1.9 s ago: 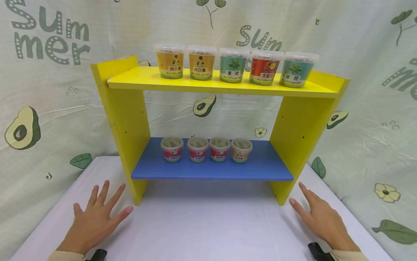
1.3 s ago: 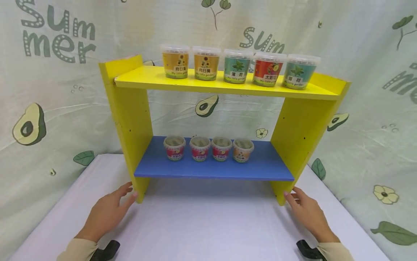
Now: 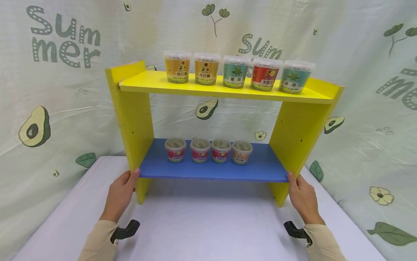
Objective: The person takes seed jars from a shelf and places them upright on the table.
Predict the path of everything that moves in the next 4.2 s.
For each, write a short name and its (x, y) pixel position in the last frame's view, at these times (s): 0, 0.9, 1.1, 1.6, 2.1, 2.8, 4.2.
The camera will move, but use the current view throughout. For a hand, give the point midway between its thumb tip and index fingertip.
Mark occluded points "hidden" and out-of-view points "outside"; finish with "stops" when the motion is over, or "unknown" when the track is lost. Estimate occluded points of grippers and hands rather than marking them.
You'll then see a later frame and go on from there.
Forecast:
left hand: (134, 171) (134, 174) (134, 174) (133, 173) (132, 173) (134, 170) (135, 161)
right hand: (295, 176) (293, 179) (294, 178) (293, 178) (293, 180) (302, 176) (349, 119)

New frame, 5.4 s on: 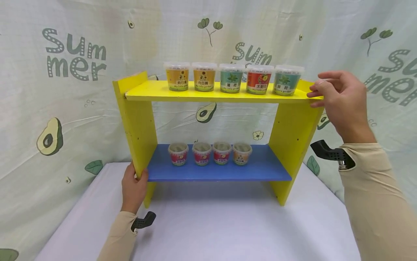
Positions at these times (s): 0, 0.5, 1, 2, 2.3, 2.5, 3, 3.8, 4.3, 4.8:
teal mint seed jar: (287, 80) (287, 80) (287, 80) (288, 80) (293, 77) (298, 74) (310, 74) (304, 115) (272, 140) (244, 156)
right hand: (322, 78) (315, 66) (306, 63) (294, 74) (298, 70) (303, 66) (316, 66) (312, 107) (277, 134) (248, 150)

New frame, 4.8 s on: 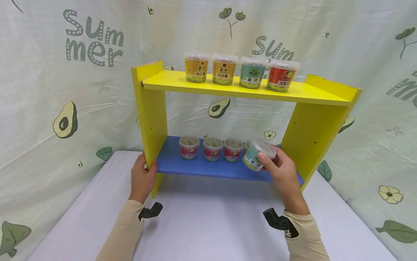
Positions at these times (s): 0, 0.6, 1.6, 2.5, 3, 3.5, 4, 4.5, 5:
teal mint seed jar: (259, 155) (224, 169) (194, 193) (179, 194) (172, 198) (167, 199) stops
right hand: (264, 150) (226, 166) (194, 191) (179, 193) (172, 196) (166, 200) (173, 199) (180, 209) (189, 203)

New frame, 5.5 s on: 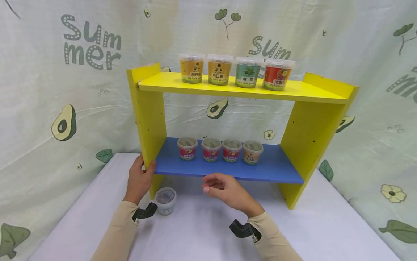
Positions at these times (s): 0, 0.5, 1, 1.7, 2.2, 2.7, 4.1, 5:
right hand: (204, 187) (208, 183) (211, 181) (220, 175) (230, 166) (243, 152) (297, 101) (314, 62)

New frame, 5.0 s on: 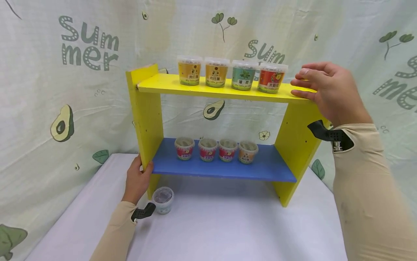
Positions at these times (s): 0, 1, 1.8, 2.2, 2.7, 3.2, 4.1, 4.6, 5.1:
red seed jar: (272, 78) (272, 78) (271, 78) (275, 77) (280, 74) (281, 73) (284, 71) stops
right hand: (306, 67) (276, 67) (274, 70) (280, 66) (286, 64) (287, 63) (291, 61) (297, 59) (298, 59)

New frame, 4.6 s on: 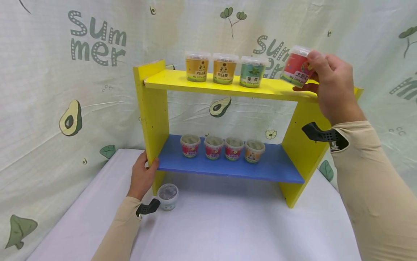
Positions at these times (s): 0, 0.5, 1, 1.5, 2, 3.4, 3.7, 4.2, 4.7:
red seed jar: (299, 67) (299, 69) (299, 75) (289, 109) (271, 138) (239, 157) (226, 164) (205, 180) (196, 195)
right hand: (310, 55) (312, 55) (311, 61) (301, 98) (284, 129) (245, 150) (231, 157) (208, 176) (198, 191)

